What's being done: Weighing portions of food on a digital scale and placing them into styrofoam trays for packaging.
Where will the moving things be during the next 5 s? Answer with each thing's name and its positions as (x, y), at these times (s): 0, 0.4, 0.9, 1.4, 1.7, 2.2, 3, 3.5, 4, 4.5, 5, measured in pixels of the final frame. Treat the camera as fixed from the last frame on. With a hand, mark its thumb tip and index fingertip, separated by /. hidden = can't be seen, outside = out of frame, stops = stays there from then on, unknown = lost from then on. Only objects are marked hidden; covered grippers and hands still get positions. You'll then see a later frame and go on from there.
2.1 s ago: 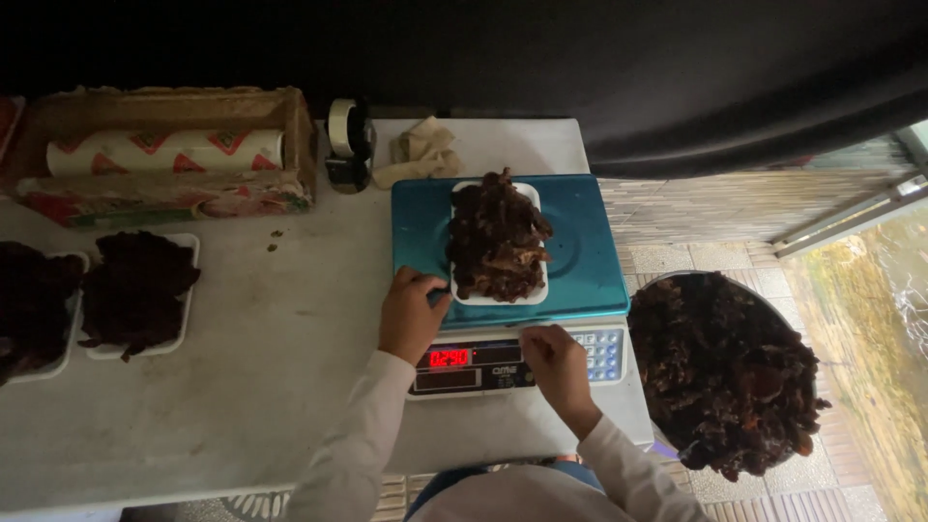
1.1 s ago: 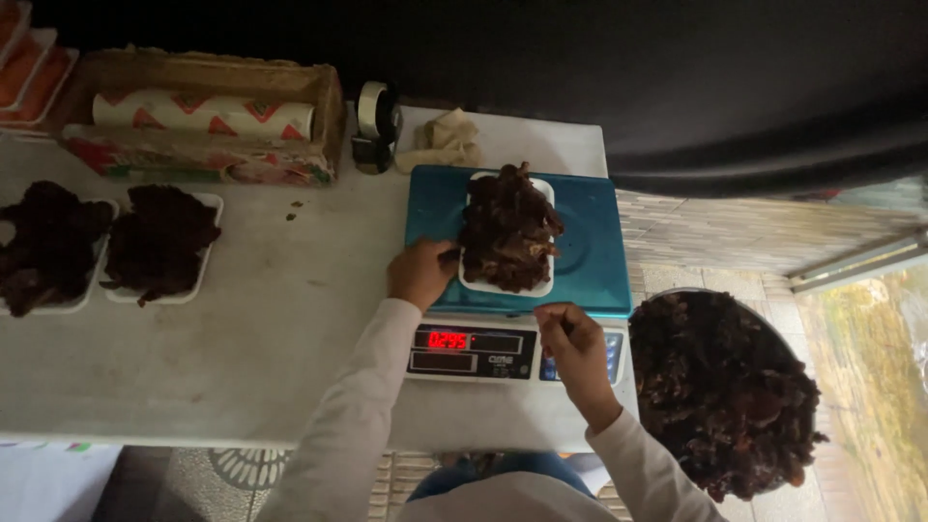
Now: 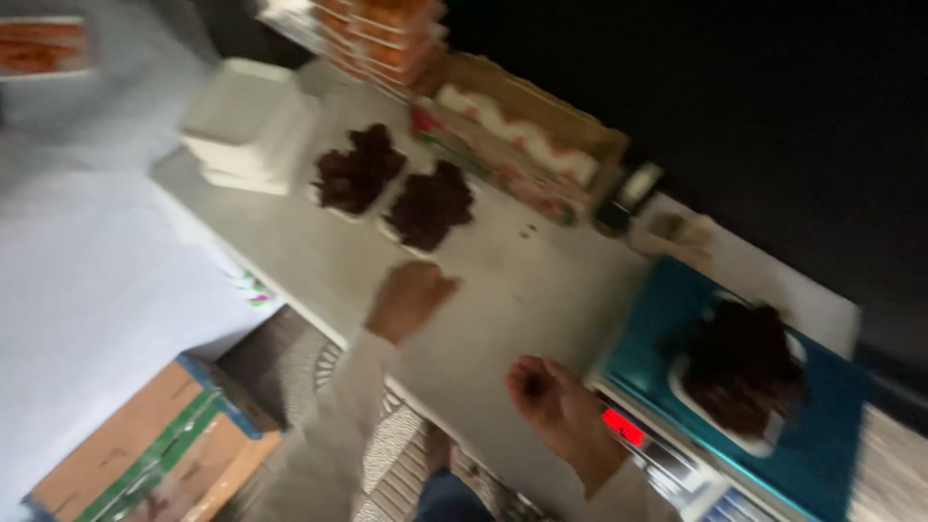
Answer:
white foam tray: (239, 104) (226, 94) (257, 37) (513, 283) (516, 331) (526, 323) stops
small dark mushroom scrap: (534, 387) (523, 372) (539, 378) (588, 342) (563, 341) (526, 341) (526, 341) (526, 341) (526, 341) hidden hidden
dark floppy mushroom piece: hidden hidden hidden hidden hidden hidden (762, 321) (747, 274) (529, 294) (502, 319) hidden
clump of brown mushrooms: hidden hidden hidden hidden hidden hidden (784, 375) (849, 357) (608, 311) (519, 313) hidden
left hand: (459, 283)/(432, 295) (270, 152)/(248, 144) (238, 84)/(228, 84) (519, 345)/(506, 346) (518, 410)/(508, 399) (618, 399)/(622, 377) (754, 334)/(776, 312) (755, 288)/(769, 264) (545, 273)/(541, 261) (527, 326)/(504, 320) (571, 300)/(561, 289)
right hand: (548, 363)/(527, 361) (531, 353)/(517, 350) (548, 359)/(539, 354) (571, 340)/(568, 333) (522, 354)/(514, 346) (620, 367)/(643, 337) (765, 372)/(795, 350) (840, 358)/(859, 350) (606, 311)/(613, 305) (515, 321)/(531, 323) (690, 375)/(710, 378)

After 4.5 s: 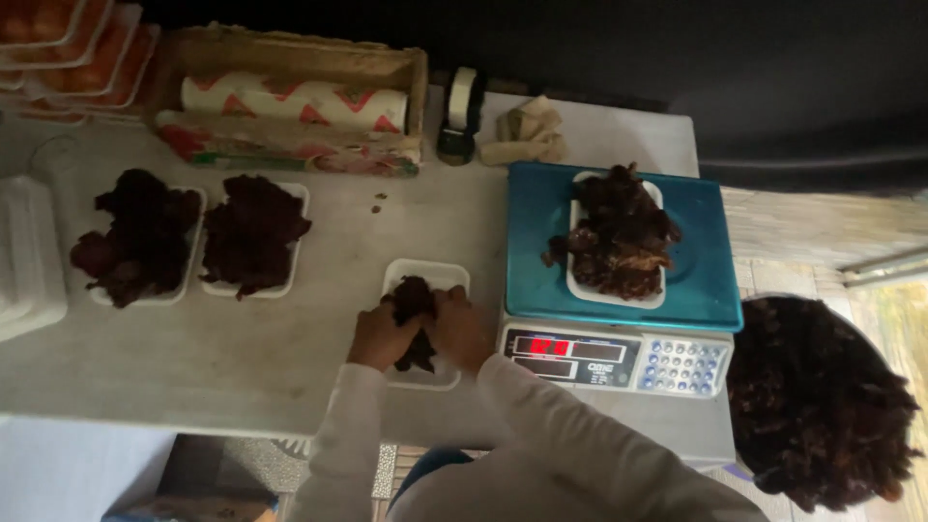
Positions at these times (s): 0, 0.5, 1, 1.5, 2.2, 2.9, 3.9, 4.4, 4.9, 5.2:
left hand: (431, 311)/(408, 313) (456, 271)/(442, 262) (553, 261)/(555, 249) (604, 259)/(603, 245) (587, 201)/(582, 184) (583, 197)/(593, 175) (557, 236)/(544, 229) (540, 229)/(542, 222) (587, 181)/(593, 182) (578, 211)/(557, 212)
right hand: (418, 311)/(436, 301) (594, 272)/(612, 263) (632, 282)/(668, 215) (624, 277)/(653, 227) (641, 180)/(630, 172) (658, 184)/(643, 183) (610, 240)/(625, 196) (620, 210)/(612, 212) (645, 180)/(632, 174) (660, 175)/(651, 166)

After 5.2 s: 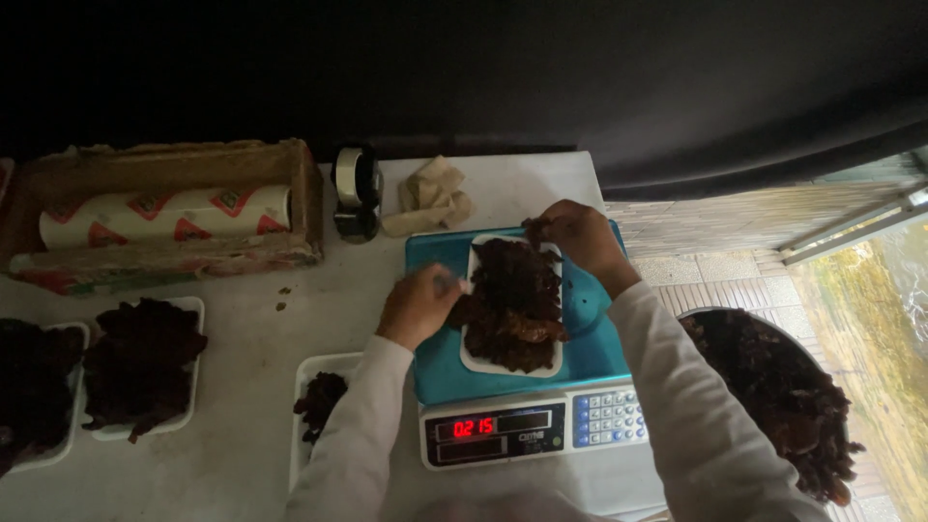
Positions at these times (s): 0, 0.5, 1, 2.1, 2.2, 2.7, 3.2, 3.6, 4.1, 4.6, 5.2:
small brown mushroom piece: (536, 231) (556, 227) (544, 250) (553, 254) (553, 254) (553, 254) (562, 255) (545, 255) hidden hidden hidden
left hand: (464, 281)/(451, 281) (470, 304)/(471, 286) (481, 298)/(474, 276) (459, 282)/(464, 269) (460, 280)/(465, 268) (478, 250)/(482, 243) (482, 256)/(485, 247) (478, 256)/(484, 247) (476, 253)/(484, 242) (468, 329)/(459, 295) (498, 358)/(478, 313)
right hand: (546, 224)/(536, 217) (564, 227)/(560, 215) (544, 249)/(533, 248) (581, 253)/(588, 247) (572, 249)/(571, 230) (580, 223)/(580, 225) (572, 251)/(558, 236) (547, 252)/(538, 255) (562, 245)/(547, 239) (573, 334)/(566, 314) (546, 368)/(563, 304)

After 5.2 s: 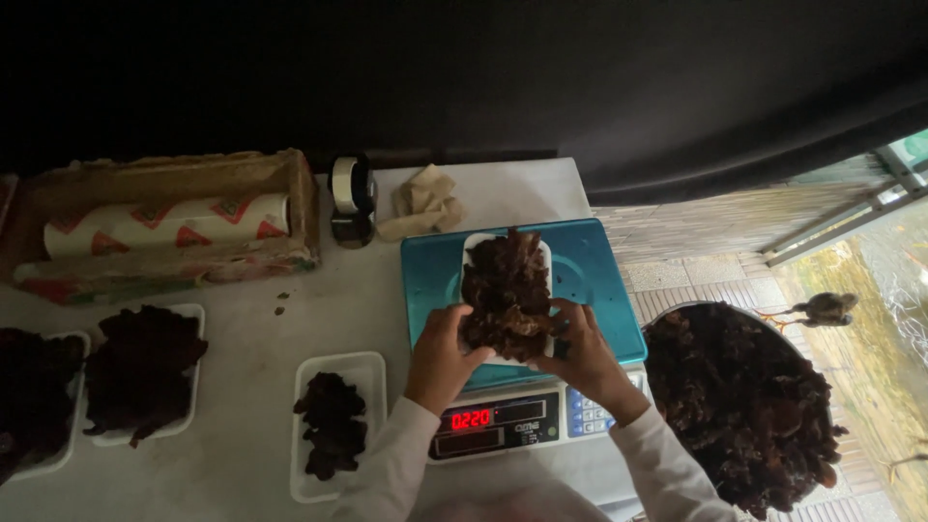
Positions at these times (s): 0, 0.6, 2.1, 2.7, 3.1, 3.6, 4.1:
foam tray heaped with dark mushrooms: (508, 296) (505, 296) (245, 345) (250, 344) (234, 346) (229, 355) (229, 355)
foam tray of dark mushrooms: (145, 373) (145, 373) (145, 373) (142, 377) (125, 388) stops
left hand: (490, 352)/(469, 310) (463, 344)/(455, 335) (163, 433)/(166, 429) (153, 433)/(157, 445) (129, 451)/(133, 457) (202, 468)/(209, 477) (302, 489)/(292, 494)
right hand: (535, 361)/(549, 299) (547, 324)/(544, 319) (292, 357)/(300, 340) (296, 345)/(301, 332) (280, 350)/(290, 338) (343, 333)/(341, 325) (367, 347)/(370, 353)

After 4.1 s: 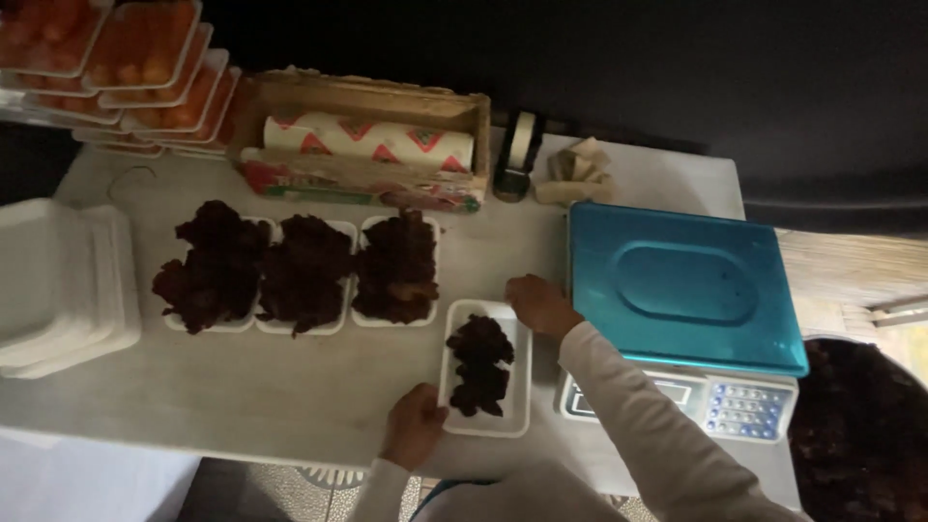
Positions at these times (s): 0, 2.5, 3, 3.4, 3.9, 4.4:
white foam tray: (486, 368) (690, 290) stops
left hand: (442, 410)/(433, 412) outside outside/(873, 517) outside (920, 513)/(925, 457) (912, 495)/(916, 454)

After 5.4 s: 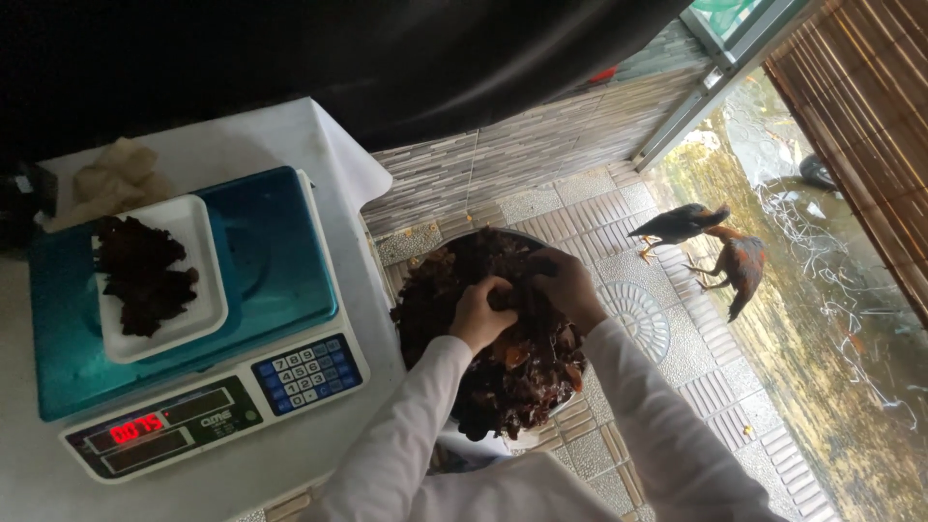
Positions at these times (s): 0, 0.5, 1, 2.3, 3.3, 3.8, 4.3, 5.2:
large handful of dark mushrooms: (522, 302) (485, 297) (182, 274) (126, 272) (125, 271) (133, 273) (134, 271) (101, 275)
left hand: (515, 313)/(512, 289) (474, 300)/(472, 268) (159, 271)/(136, 235) (58, 247)/(67, 221) outside/(35, 226) (62, 284)/(64, 268) (91, 285)/(75, 257) (56, 322)/(31, 271)
right hand: (533, 274)/(530, 250) (490, 257)/(484, 229) (189, 216)/(175, 184) (132, 215)/(141, 204) (113, 216)/(130, 193) (154, 202)/(162, 203) (126, 209)/(142, 202) (158, 162)/(168, 159)

